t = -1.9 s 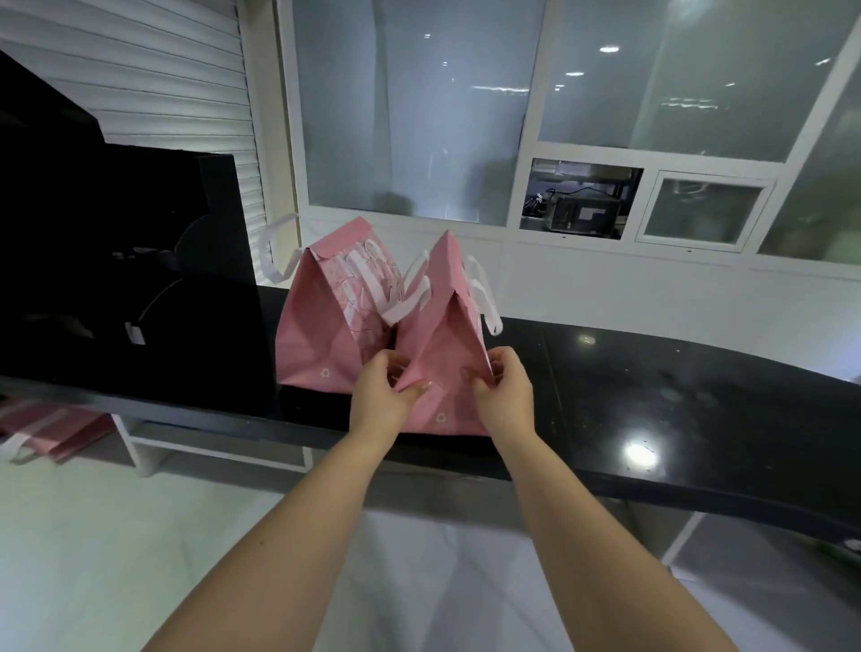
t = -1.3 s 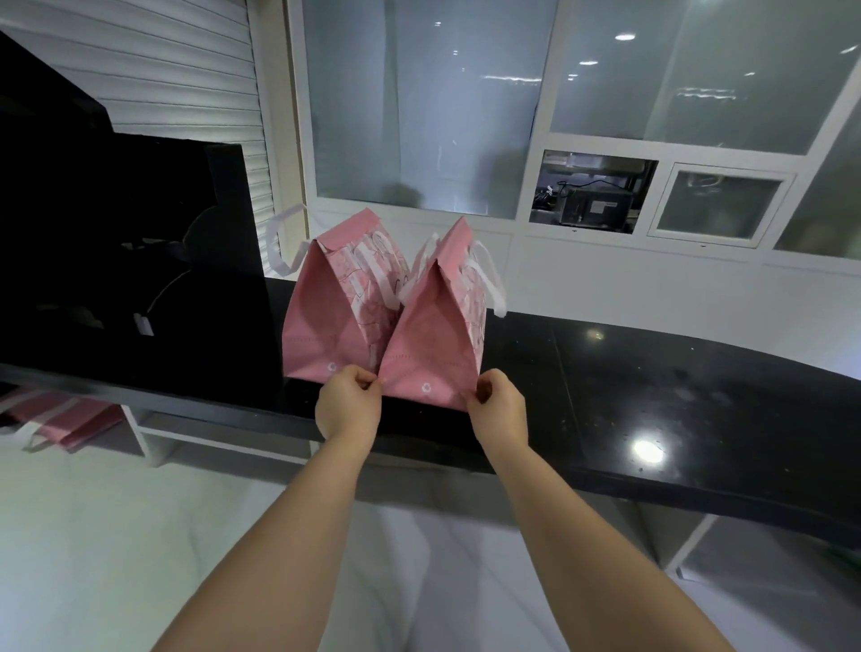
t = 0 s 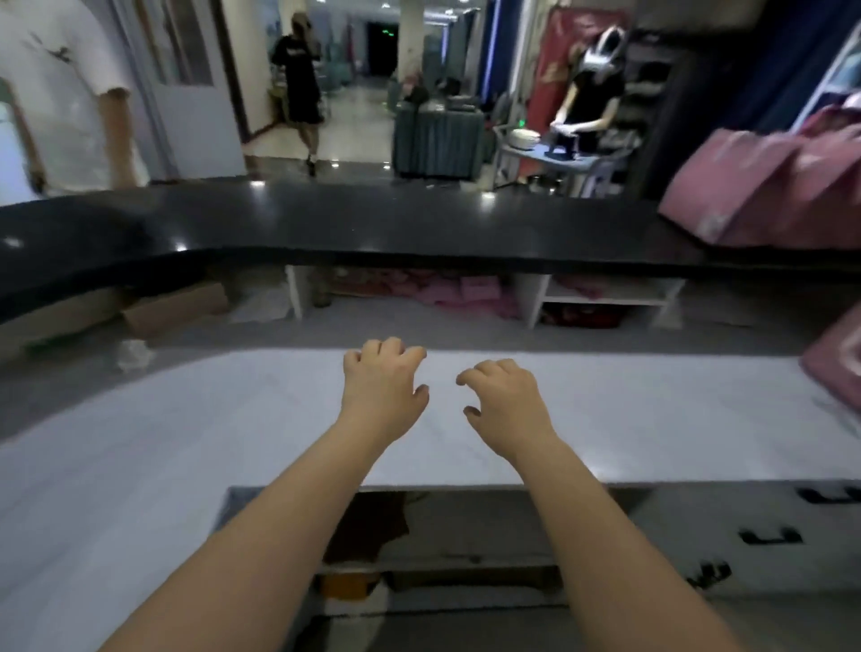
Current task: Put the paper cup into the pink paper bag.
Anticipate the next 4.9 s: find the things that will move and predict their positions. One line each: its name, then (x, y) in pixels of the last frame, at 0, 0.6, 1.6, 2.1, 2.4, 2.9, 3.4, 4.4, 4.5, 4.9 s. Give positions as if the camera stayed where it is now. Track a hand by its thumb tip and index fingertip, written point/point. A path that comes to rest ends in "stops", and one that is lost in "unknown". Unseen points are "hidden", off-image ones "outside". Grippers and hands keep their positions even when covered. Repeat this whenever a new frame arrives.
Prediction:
left hand: (428, 381)/(422, 350) outside outside outside outside outside outside outside outside outside
right hand: (468, 402)/(459, 376) outside outside outside outside outside outside outside outside outside

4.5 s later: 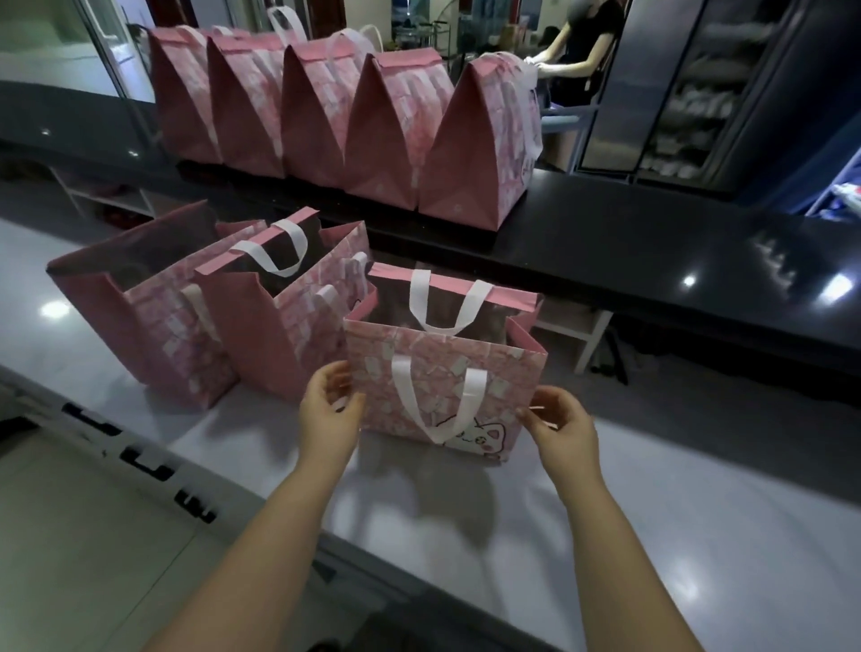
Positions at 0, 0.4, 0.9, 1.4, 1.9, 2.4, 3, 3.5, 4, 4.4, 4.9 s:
pink paper bag with cat print: (444, 374) (447, 378) (588, 493) outside outside outside outside outside outside outside outside
left hand: (363, 391)/(351, 366) (355, 386)/(364, 377) (482, 442)/(492, 443) (792, 632)/(821, 642) outside outside outside outside outside outside outside
right hand: (514, 410)/(525, 394) (523, 421)/(519, 415) (696, 597)/(710, 591) outside outside outside outside outside outside outside outside

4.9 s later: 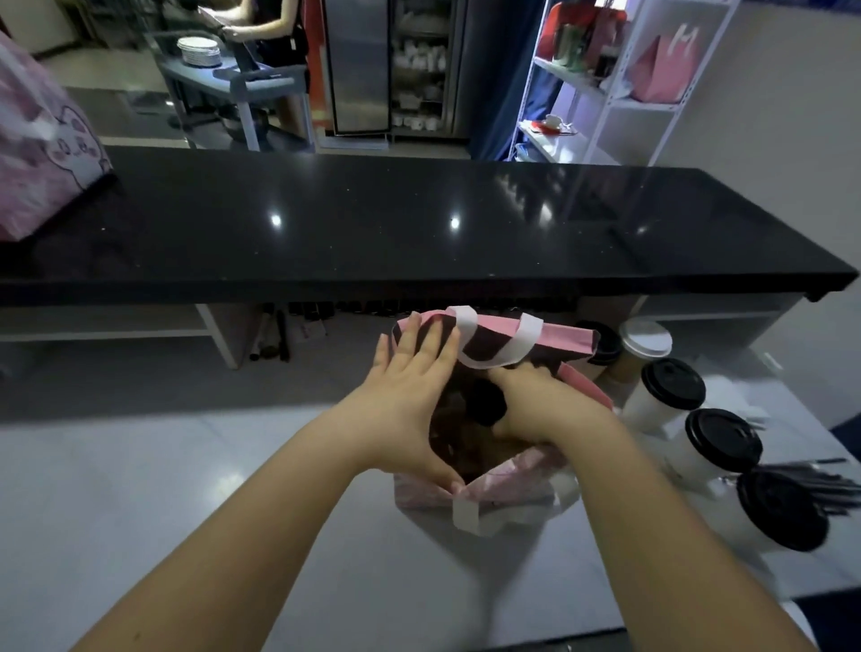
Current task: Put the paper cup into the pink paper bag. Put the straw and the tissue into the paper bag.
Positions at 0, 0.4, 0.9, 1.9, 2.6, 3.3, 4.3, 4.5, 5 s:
pink paper bag with cat print: (484, 437) (477, 424) (471, 424) (502, 412) (502, 412) (475, 423) stops
brown paper cup with black lid: (478, 414) (438, 415) hidden hidden hidden hidden hidden hidden hidden
brown paper cup with black lid: (600, 350) (600, 350) (600, 350) (585, 353) (604, 317) (512, 369) hidden hidden hidden
left hand: (459, 483)/(461, 326) (459, 478)/(441, 324) (447, 457)/(420, 324) (591, 303)/(587, 282) (562, 279)/(562, 253) (494, 402)/(478, 301) (484, 445)/(454, 320) (496, 460)/(464, 325) (502, 437)/(471, 313)
right hand: (493, 428)/(474, 367) (426, 442)/(420, 361) (410, 465)/(395, 391) (589, 369)/(578, 323) (611, 330)/(595, 266) (523, 396)/(490, 327) (489, 406)/(462, 367) (484, 437)/(467, 382) (473, 445)/(460, 380)

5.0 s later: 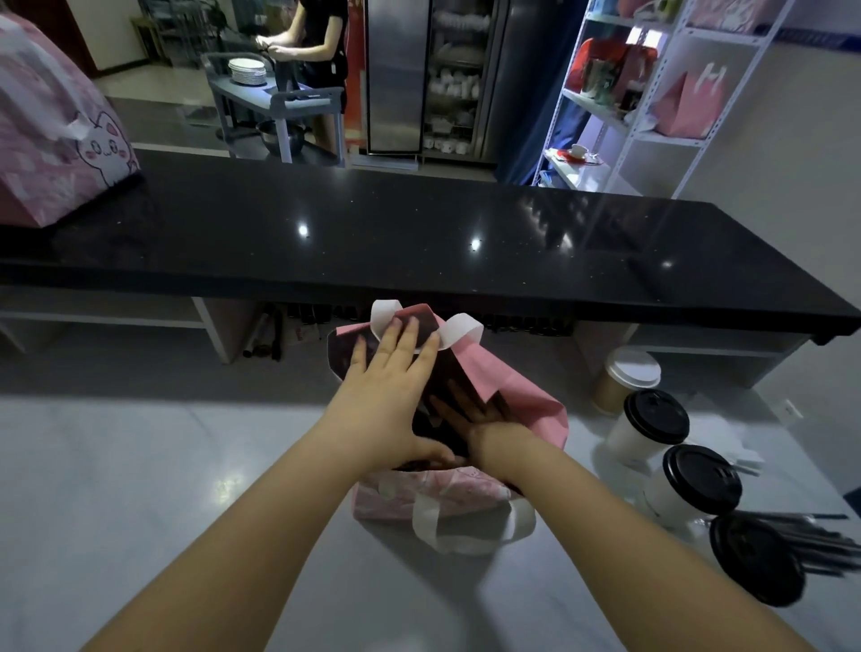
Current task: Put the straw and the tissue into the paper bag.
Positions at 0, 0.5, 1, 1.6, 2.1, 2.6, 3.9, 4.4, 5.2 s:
pink paper bag with cat print: (451, 433) (432, 434) (432, 434) (432, 434) (432, 434) (432, 434) (432, 434) (432, 434) (452, 438)
pair of wrapped black straws: hidden hidden hidden (794, 521) (794, 521) (773, 516) (791, 408) (574, 268) hidden
left hand: (455, 448)/(436, 323) (512, 370)/(518, 333) (727, 489)/(729, 459) (819, 509)/(811, 484) (813, 488)/(811, 467) (803, 465)/(799, 447) (780, 381)/(777, 359) (516, 331)/(516, 299) (421, 371)/(415, 299)
right hand: (437, 456)/(432, 391) (539, 388)/(538, 362) (785, 553)/(777, 513) outside/(860, 553) outside/(851, 540) (838, 528)/(827, 512) (853, 447)/(836, 448) (621, 319)/(614, 320) (503, 374)/(480, 358)

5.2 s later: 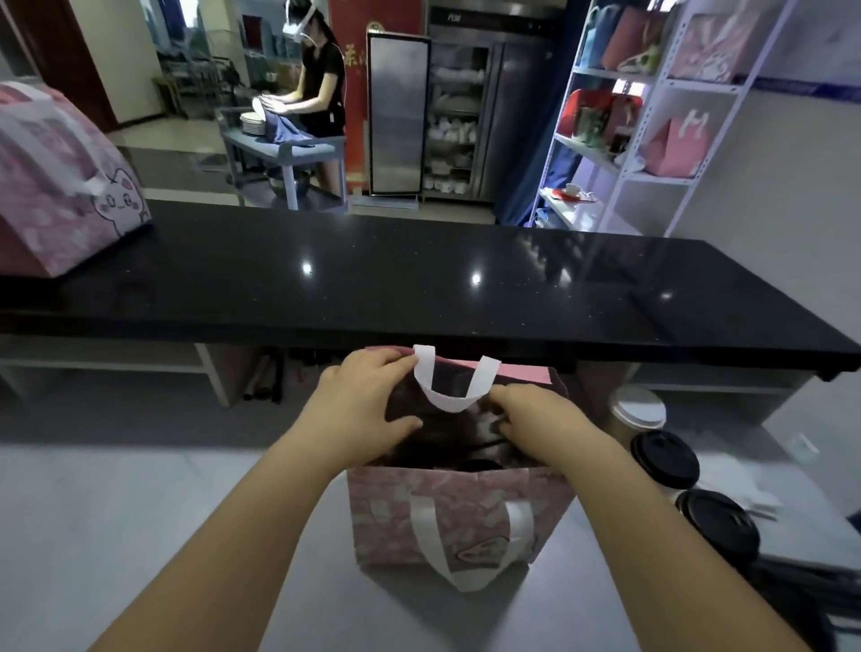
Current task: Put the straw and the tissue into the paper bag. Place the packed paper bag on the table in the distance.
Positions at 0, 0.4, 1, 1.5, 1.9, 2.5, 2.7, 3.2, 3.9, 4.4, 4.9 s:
pink paper bag with cat print: (455, 484) (447, 475) (447, 475) (447, 475) (447, 475) (447, 475) (447, 475) (457, 483) (455, 488) (458, 482) (456, 502)
white tissue: (733, 480) (733, 480) (733, 480) (705, 462) (712, 461) (730, 341) (636, 328) (445, 360) (456, 456) (456, 456) hidden
left hand: (421, 418)/(415, 345) (561, 381)/(566, 349) (747, 452)/(741, 431) (721, 448)/(718, 431) (715, 436)/(716, 421) (666, 349)/(666, 324) (535, 362)/(537, 331) (400, 425)/(417, 388) (423, 412)/(416, 345) (381, 470)/(367, 436) (378, 469)/(391, 458)
right hand: (504, 419)/(481, 402) (609, 396)/(599, 378) (808, 479)/(793, 467) (698, 485)/(699, 467) (732, 459)/(728, 461) (766, 343)/(761, 340) (675, 329)/(671, 320) (487, 350)/(478, 346) (458, 431)/(453, 414) (548, 492)/(542, 455) (554, 458)/(552, 455)

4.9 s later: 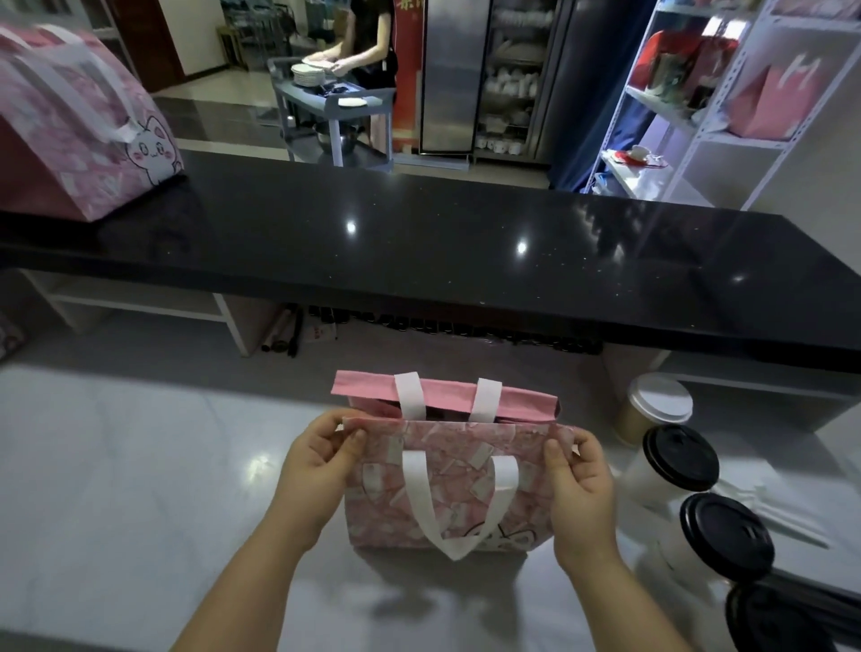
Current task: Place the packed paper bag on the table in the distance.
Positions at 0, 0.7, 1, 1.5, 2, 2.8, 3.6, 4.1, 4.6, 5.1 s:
left hand: (361, 431)/(372, 422) (352, 430)/(358, 425) (368, 430)/(337, 388) (367, 431)/(352, 394) (366, 432)/(357, 396) (360, 428)/(357, 406) (378, 406)/(376, 399) (371, 363)/(371, 360) stops
right hand: (546, 442)/(541, 438) (539, 434)/(559, 425) (533, 434)/(537, 379) (502, 373)/(498, 380) (498, 398)/(474, 393) (551, 477)/(538, 447) (537, 426)/(553, 412) (528, 433)/(503, 423) (522, 423)/(503, 388) (525, 423)/(521, 387)

